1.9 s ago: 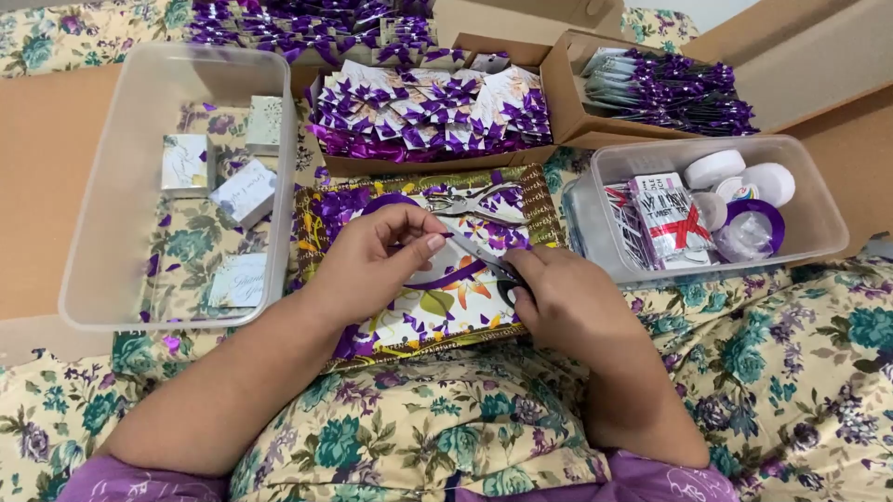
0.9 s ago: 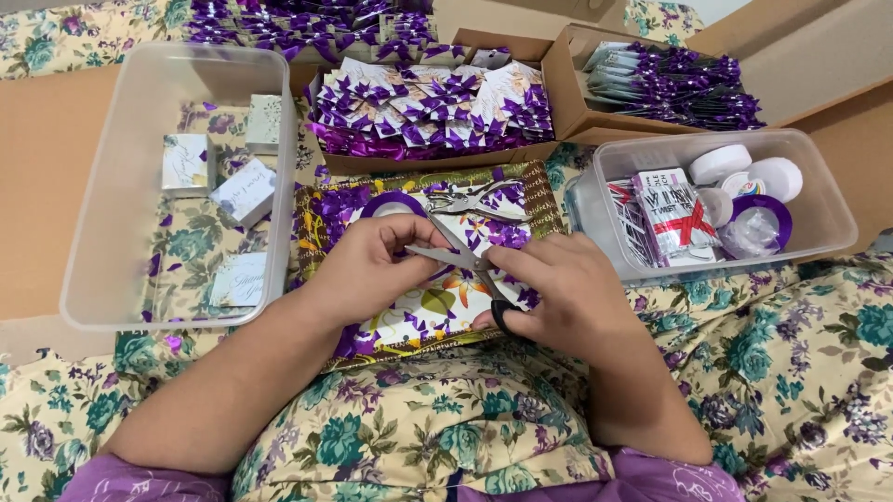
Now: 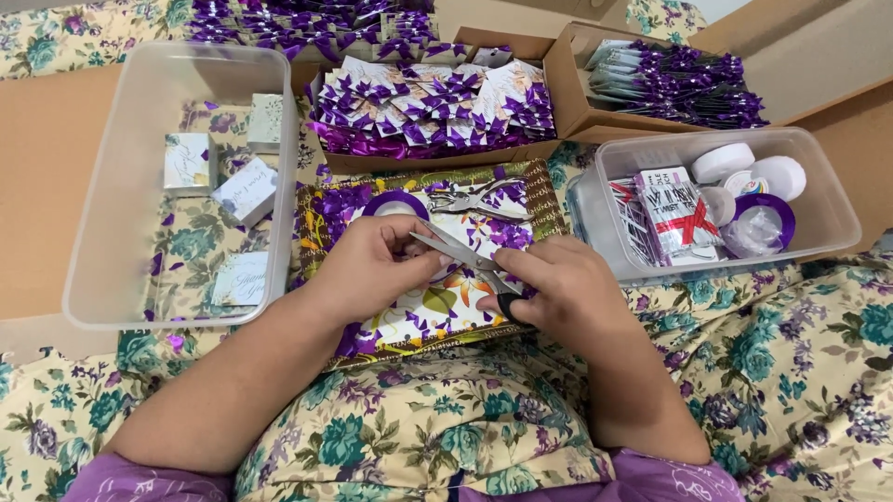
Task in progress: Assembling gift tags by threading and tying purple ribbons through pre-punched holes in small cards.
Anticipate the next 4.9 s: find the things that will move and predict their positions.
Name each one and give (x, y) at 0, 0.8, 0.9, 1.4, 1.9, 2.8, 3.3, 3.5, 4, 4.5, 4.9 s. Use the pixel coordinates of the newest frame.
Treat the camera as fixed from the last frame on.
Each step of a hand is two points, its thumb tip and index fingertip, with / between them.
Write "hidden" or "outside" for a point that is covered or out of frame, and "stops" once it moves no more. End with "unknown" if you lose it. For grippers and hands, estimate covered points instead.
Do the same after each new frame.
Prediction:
purple satin ribbon: (438, 262) (453, 249) (457, 258) (471, 269) (468, 264) (471, 275) (458, 255) (458, 252) (452, 254) stops
left hand: (437, 267)/(441, 255) (455, 266)/(450, 232) (459, 272)/(457, 238) (462, 277)/(463, 267) (448, 268)/(452, 269) (454, 288)/(455, 281) (453, 267)/(451, 253) (452, 272)/(449, 253) (443, 269)/(448, 235) (445, 278)/(454, 246) (444, 275)/(453, 245)
right hand: (485, 295)/(495, 261) (518, 291)/(501, 271) (516, 282)/(490, 253) (495, 266)/(486, 266) (494, 261)/(462, 240) (483, 292)/(481, 278) (470, 263)/(479, 258) (466, 261)/(473, 256) (462, 271)/(463, 259) (473, 273)/(470, 263) (461, 276)/(455, 261)

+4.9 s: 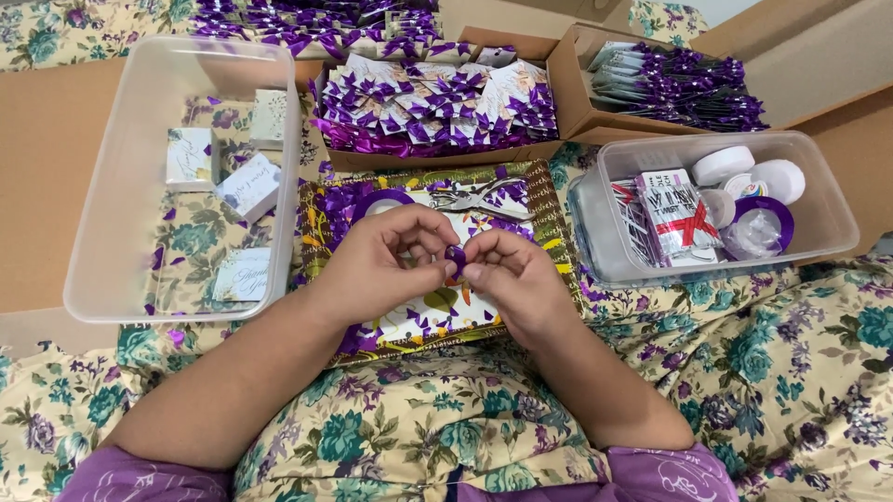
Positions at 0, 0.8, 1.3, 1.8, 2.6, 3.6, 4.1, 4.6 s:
thin silver twist tie: hidden hidden hidden hidden (642, 193) (585, 226) (454, 229) (458, 263)
right hand: (462, 274)/(457, 258) (466, 264)/(469, 257) (471, 272)/(469, 252) (634, 238)/(635, 216) (668, 217)/(667, 209) (582, 235)/(585, 220) (461, 261)/(458, 228) (467, 268)/(459, 235)

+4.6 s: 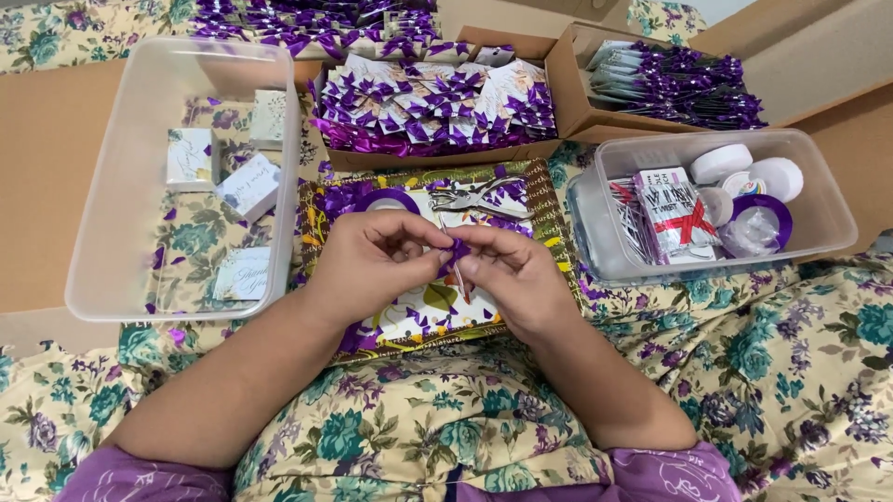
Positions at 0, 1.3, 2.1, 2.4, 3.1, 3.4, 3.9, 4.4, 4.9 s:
purple satin ribbon: (458, 251) (454, 266) (441, 266) (444, 267) (459, 256) (456, 254) (453, 249) (455, 261) (440, 258)
thin silver twist tie: (455, 262) (466, 272) (454, 243) (460, 267) (463, 277) (460, 267) (454, 249) (447, 240) (443, 259)
left hand: (434, 264)/(442, 247) (444, 272)/(453, 257) (441, 254)/(432, 205) (441, 258)/(446, 240) (438, 268)/(447, 251) (439, 261)/(442, 243) (442, 260)/(446, 242) (446, 275)/(449, 255) (431, 255)/(433, 235)
right hand: (464, 268)/(455, 235) (464, 260)/(465, 249) (461, 254)/(463, 243) (465, 248)/(463, 240) (457, 270)/(463, 250) (459, 269)/(461, 244) (458, 259)/(457, 246) (469, 246)/(454, 256) (453, 273)/(449, 281)

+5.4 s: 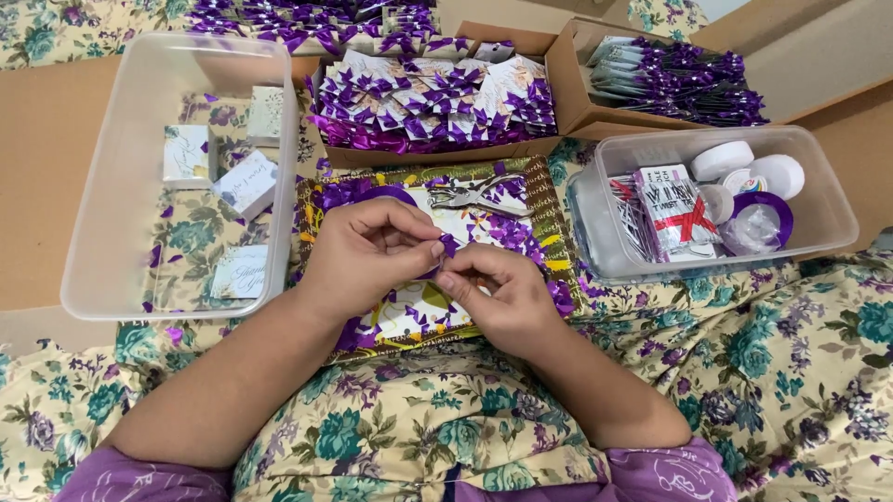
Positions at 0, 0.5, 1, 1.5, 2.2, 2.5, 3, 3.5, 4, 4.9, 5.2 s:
thin silver twist tie: (440, 264) (433, 265) (438, 261) (457, 264) (459, 271) (460, 271) (461, 272) (459, 261) (447, 249) (454, 255) (455, 255)
left hand: (436, 253)/(432, 234) (426, 245)/(421, 233) (432, 238)/(427, 224) (444, 263)/(448, 212) (442, 264)/(448, 241) (439, 263)/(449, 248) (445, 264)/(447, 247) (445, 261)/(451, 247) (432, 248)/(439, 244) (439, 257)/(448, 246) (442, 255)/(446, 246)
right hand: (444, 277)/(439, 285) (433, 280)/(425, 294) (442, 289)/(439, 300) (467, 251)/(463, 241) (461, 254)/(452, 247) (466, 259)/(463, 247) (462, 251)/(459, 248) (462, 252)/(460, 249) (473, 247)/(457, 239) (458, 265)/(453, 262) (462, 264)/(457, 255)

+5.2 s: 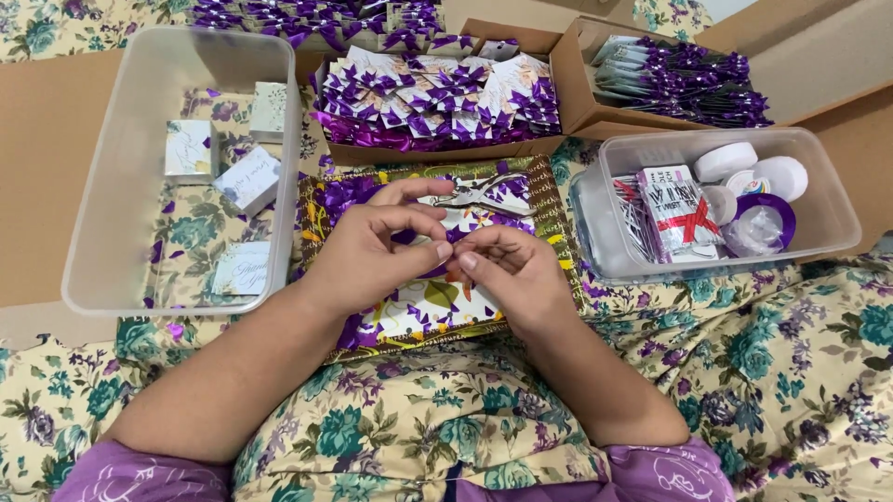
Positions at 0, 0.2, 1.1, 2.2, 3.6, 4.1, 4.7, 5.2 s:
purple satin ribbon: (449, 254) (457, 243) stops
thin silver twist tie: (455, 252) (474, 251) (458, 254) (459, 247) (483, 254) (457, 253) (475, 258) (476, 260)
right hand: (461, 262)/(457, 253) (454, 266)/(453, 259) (458, 274)/(462, 267) (463, 262)/(460, 259) (467, 263)/(464, 266) (467, 264)/(456, 268) (457, 264)/(454, 273) (465, 270)/(459, 277)

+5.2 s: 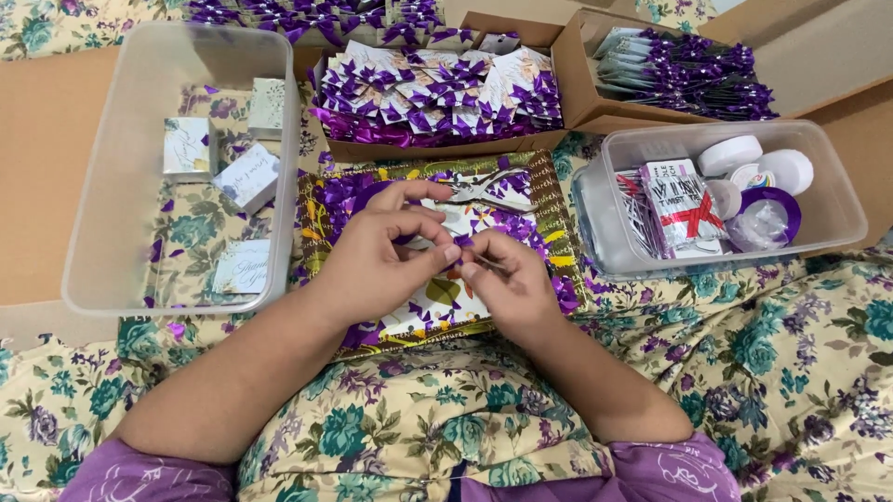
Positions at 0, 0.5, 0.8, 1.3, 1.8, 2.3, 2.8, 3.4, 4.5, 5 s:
purple satin ribbon: (462, 244) (464, 246) (467, 242) (454, 256) (447, 259) (469, 258) (472, 249) (460, 254) stops
thin silver twist tie: (477, 258) (478, 262) (467, 249) (471, 242) (462, 248) (467, 278) (460, 247) (456, 256) (453, 242) hidden
left hand: (449, 253)/(451, 249) (449, 254)/(454, 250) (456, 249)/(459, 242) (445, 242)/(449, 240) (443, 241)/(448, 242) (463, 276)/(462, 271) (452, 247)/(452, 242) (447, 249)/(455, 249) (449, 240)/(460, 241) (450, 243)/(459, 242)
right hand: (466, 267)/(460, 275) (459, 259)/(465, 290) (467, 258)/(462, 289) (479, 250)/(481, 231) (469, 268)/(457, 262) (481, 264)/(469, 245) (470, 263)/(462, 259) (456, 266)/(461, 276) (458, 267)/(459, 269) (457, 274)/(459, 279)

